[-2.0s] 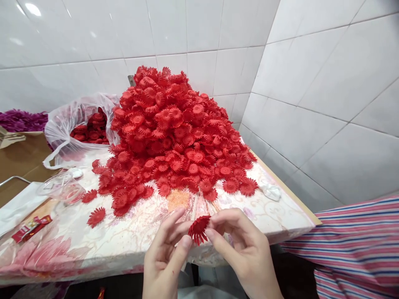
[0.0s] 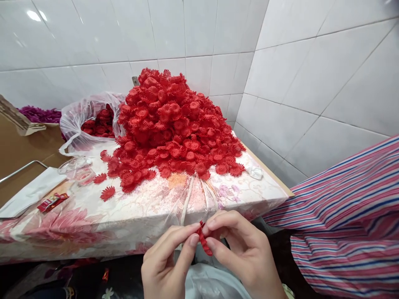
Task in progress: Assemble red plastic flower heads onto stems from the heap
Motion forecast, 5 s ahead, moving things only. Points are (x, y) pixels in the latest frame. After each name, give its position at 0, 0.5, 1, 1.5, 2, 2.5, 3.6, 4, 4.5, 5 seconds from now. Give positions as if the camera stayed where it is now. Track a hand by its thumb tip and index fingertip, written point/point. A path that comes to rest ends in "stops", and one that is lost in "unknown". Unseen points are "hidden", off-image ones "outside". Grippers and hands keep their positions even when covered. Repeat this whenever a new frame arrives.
red flower head stack: (204, 238) (200, 230) (196, 211) (194, 194) (191, 192) (190, 198) (191, 196) (191, 195) (195, 195) (194, 196)
right hand: (206, 239)/(209, 235) (204, 228)/(205, 226) (206, 214)/(208, 214) (199, 195)/(208, 199) (197, 195)/(202, 197) (194, 196)/(195, 195) (196, 194)/(198, 196) (197, 196)/(199, 198) stops

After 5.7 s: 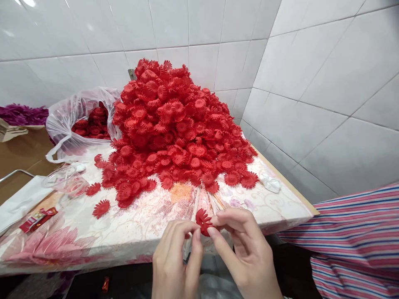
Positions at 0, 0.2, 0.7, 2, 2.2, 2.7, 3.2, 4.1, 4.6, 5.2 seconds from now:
red flower head stack: (204, 222) (202, 214) (229, 201) (216, 214) (216, 214) (212, 225) (231, 186) (207, 203) (208, 203) (214, 210)
left hand: (197, 233)/(203, 236) (190, 221)/(194, 221) (162, 207)/(162, 211) (212, 218)/(217, 219) (217, 223)/(217, 221) (205, 220)/(203, 225) (172, 206)/(166, 208) (200, 219)/(204, 206) (202, 222)/(206, 215) (205, 223)/(211, 214)
right hand: (211, 230)/(215, 222) (210, 223)/(211, 219) (235, 202)/(243, 200) (221, 213)/(226, 204) (220, 217)/(228, 205) (220, 223)/(227, 212) (238, 186)/(245, 181) (211, 211)/(218, 210) (213, 216)/(224, 218) (215, 216)/(231, 218)

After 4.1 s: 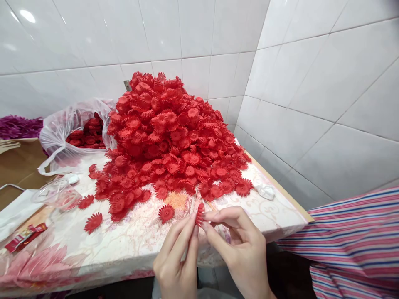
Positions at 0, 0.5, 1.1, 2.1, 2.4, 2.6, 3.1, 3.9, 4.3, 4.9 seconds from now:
red flower head stack: (200, 215) (201, 215) (207, 222) (230, 219) (218, 221) (213, 217) (203, 224) (204, 237) (207, 238) (209, 243)
red flower head: hidden hidden hidden (174, 220) (183, 218) hidden hidden hidden hidden hidden
left hand: (194, 231)/(197, 218) (196, 235)/(199, 227) (199, 236)/(204, 226) (163, 218)/(160, 218) (167, 211)/(165, 213) (114, 188)/(109, 179) (201, 234)/(204, 233) (202, 240)/(203, 246) (208, 246)/(206, 240) (208, 251)/(209, 248)
right hand: (204, 224)/(211, 223) (207, 229)/(217, 231) (208, 228)/(225, 230) (236, 223)/(251, 225) (225, 222)/(236, 224) (220, 219)/(231, 220) (204, 237)/(224, 227) (210, 239)/(226, 235) (210, 249)/(228, 253) (212, 249)/(235, 248)

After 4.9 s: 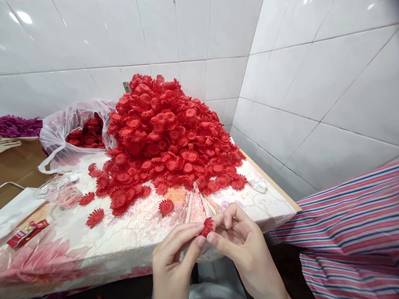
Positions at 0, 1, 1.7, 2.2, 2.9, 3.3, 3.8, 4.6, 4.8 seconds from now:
red flower head stack: (207, 228) (204, 233) (199, 228) (204, 226) (224, 235) (215, 235) (217, 242) (196, 227) (189, 227)
left hand: (206, 234)/(207, 232) (201, 235)/(201, 235) (199, 226)/(183, 212) (198, 226)/(187, 216) (194, 227)/(189, 217) (211, 237)/(209, 228) (212, 237)/(214, 234) (198, 219)/(198, 218) (193, 217)/(197, 229)
right hand: (209, 232)/(230, 232) (207, 227)/(225, 229) (204, 248)/(217, 225) (211, 226)/(221, 227) (216, 221)/(219, 218) (214, 221)/(205, 209) (216, 236)/(206, 215) (232, 215)/(222, 206) (230, 217)/(220, 208)

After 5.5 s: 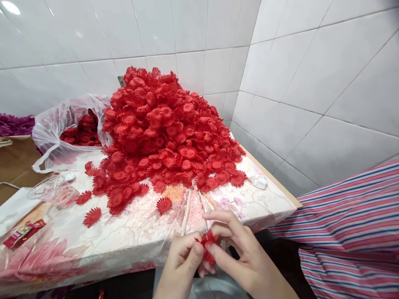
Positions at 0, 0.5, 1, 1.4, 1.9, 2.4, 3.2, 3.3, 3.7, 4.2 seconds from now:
red flower head: (164, 205) (164, 205) (161, 206) (159, 206) (179, 210) (182, 232) (224, 185) (218, 185) (205, 190) (201, 204)
red flower head: hidden hidden hidden hidden hidden hidden (171, 205) (163, 191) hidden hidden
left hand: (201, 239)/(206, 274) (127, 188)/(114, 180) (167, 202)/(167, 209) (166, 197)/(167, 207) (184, 207)/(188, 230) (183, 215)/(172, 259) (166, 203)/(172, 205) (164, 197)/(165, 190) (198, 198)/(197, 200) (197, 205)/(196, 213)
right hand: (207, 245)/(202, 223) (217, 174)/(222, 164) (215, 200)/(213, 191) (219, 205)/(216, 197) (193, 204)/(189, 193) (188, 232)/(185, 212) (228, 181)/(228, 169) (222, 182)/(222, 172) (203, 196)/(211, 183) (204, 204)/(200, 191)

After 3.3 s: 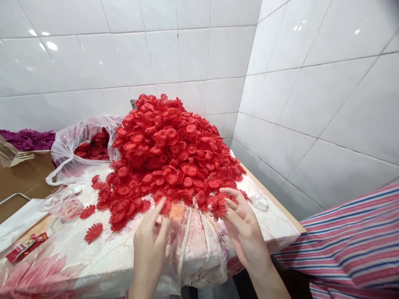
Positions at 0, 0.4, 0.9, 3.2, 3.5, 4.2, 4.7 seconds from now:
red flower head: (218, 205) (206, 209) (201, 224) hidden hidden hidden hidden
left hand: (166, 214)/(167, 207) (199, 217)/(198, 219) (197, 224)/(197, 232) (95, 135)/(92, 137) (121, 186)/(123, 184) (105, 228)/(120, 243) (113, 228)/(122, 216)
right hand: (221, 202)/(222, 191) (203, 215)/(212, 202) (204, 224)/(201, 210) unknown

